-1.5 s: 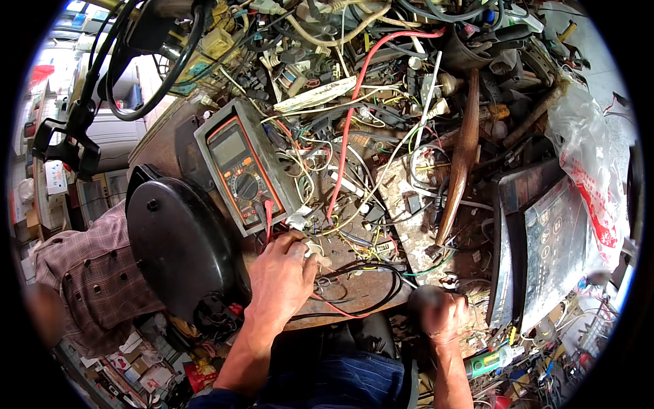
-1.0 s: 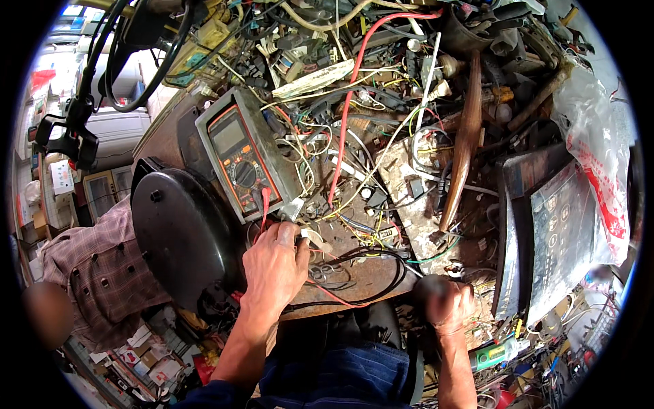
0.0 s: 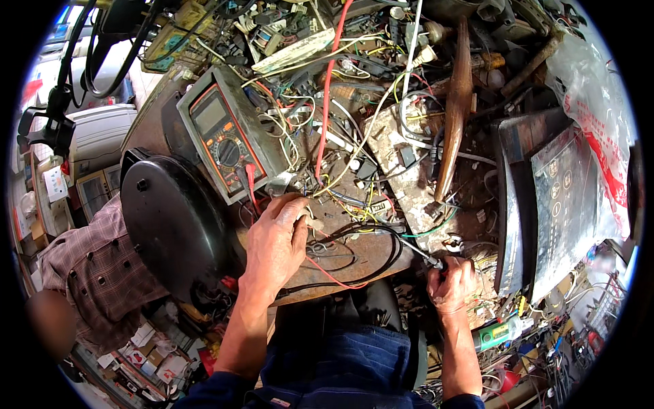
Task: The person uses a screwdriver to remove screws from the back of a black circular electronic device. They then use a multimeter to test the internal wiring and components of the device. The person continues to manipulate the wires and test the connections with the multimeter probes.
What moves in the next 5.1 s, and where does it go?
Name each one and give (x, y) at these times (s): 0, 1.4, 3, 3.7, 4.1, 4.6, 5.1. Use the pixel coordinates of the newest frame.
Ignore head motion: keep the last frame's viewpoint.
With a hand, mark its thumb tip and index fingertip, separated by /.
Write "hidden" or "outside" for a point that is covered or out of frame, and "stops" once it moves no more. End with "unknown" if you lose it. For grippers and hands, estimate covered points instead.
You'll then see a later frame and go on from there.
dark-handled screwdriver: (429, 259) (455, 274) (480, 295) (473, 301) (451, 297) (480, 294) (501, 274)
left hand: (301, 220)/(305, 200) (321, 239)/(323, 220) (479, 251)/(472, 254) (457, 270)/(456, 262) (469, 256)/(476, 246) (469, 246)/(482, 233) (449, 267)/(456, 262)
right hand: (436, 268)/(446, 255) (447, 283)/(458, 280) (473, 296)/(479, 300) (470, 305)/(482, 305) (455, 302)/(465, 301) (471, 303)/(479, 302) (496, 280)/(505, 275)

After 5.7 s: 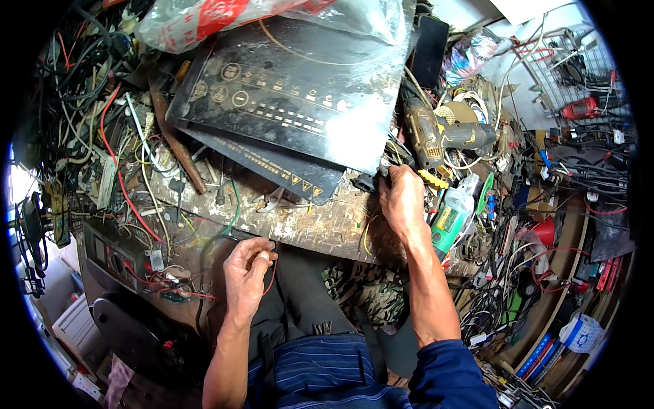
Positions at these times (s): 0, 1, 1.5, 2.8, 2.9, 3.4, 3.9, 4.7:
red-handled screwdriver: hidden (421, 200) (387, 204) (400, 202) (392, 207) (400, 207) (403, 207) (404, 212)
stack of black induction cooktop panels: (291, 92) (291, 92) (291, 92) (322, 80) (315, 71) (345, 58) (344, 51) (340, 63)
clear plastic bag with red print: (250, 14) (250, 14) (250, 14) (250, 14) (250, 14) (250, 14) (208, 62) hidden
left hand: (265, 254)/(268, 243) (268, 264)/(272, 252) (285, 251)/(284, 234) (228, 206)/(202, 170) (222, 169)/(189, 130) (290, 179)/(232, 127) (168, 95)/(191, 90) unknown
right hand: (386, 182)/(389, 180) (403, 194)/(399, 194) (379, 190)/(379, 194) (418, 157)/(395, 167) (410, 161)/(387, 171) (421, 163)/(400, 171) (422, 165)/(401, 172) (425, 170)/(403, 178)

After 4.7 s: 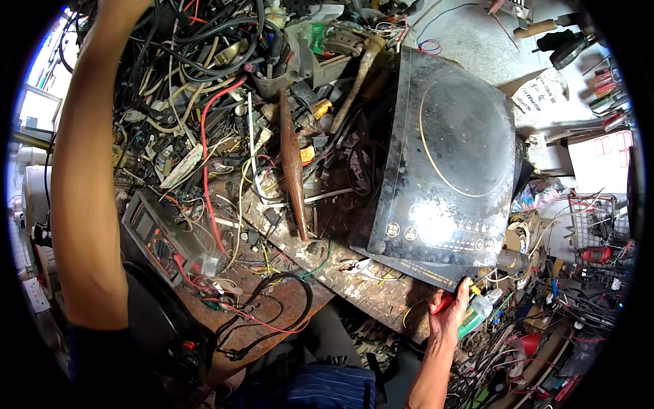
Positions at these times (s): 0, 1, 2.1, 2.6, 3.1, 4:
red-handled screwdriver: (443, 303) (445, 303) (444, 302) (442, 298) (418, 300) (352, 252)
stack of black induction cooktop panels: (448, 169) (449, 169) (446, 172) (444, 173) (421, 168) (396, 133)
tapered brown wooden stick: (291, 166) (281, 156) (258, 139) (251, 152) stops
right hand: (471, 278)/(452, 277) (470, 280)/(453, 279) (471, 279)/(454, 277) (475, 274)/(457, 267) (449, 275)/(428, 266) (352, 219)/(345, 234)

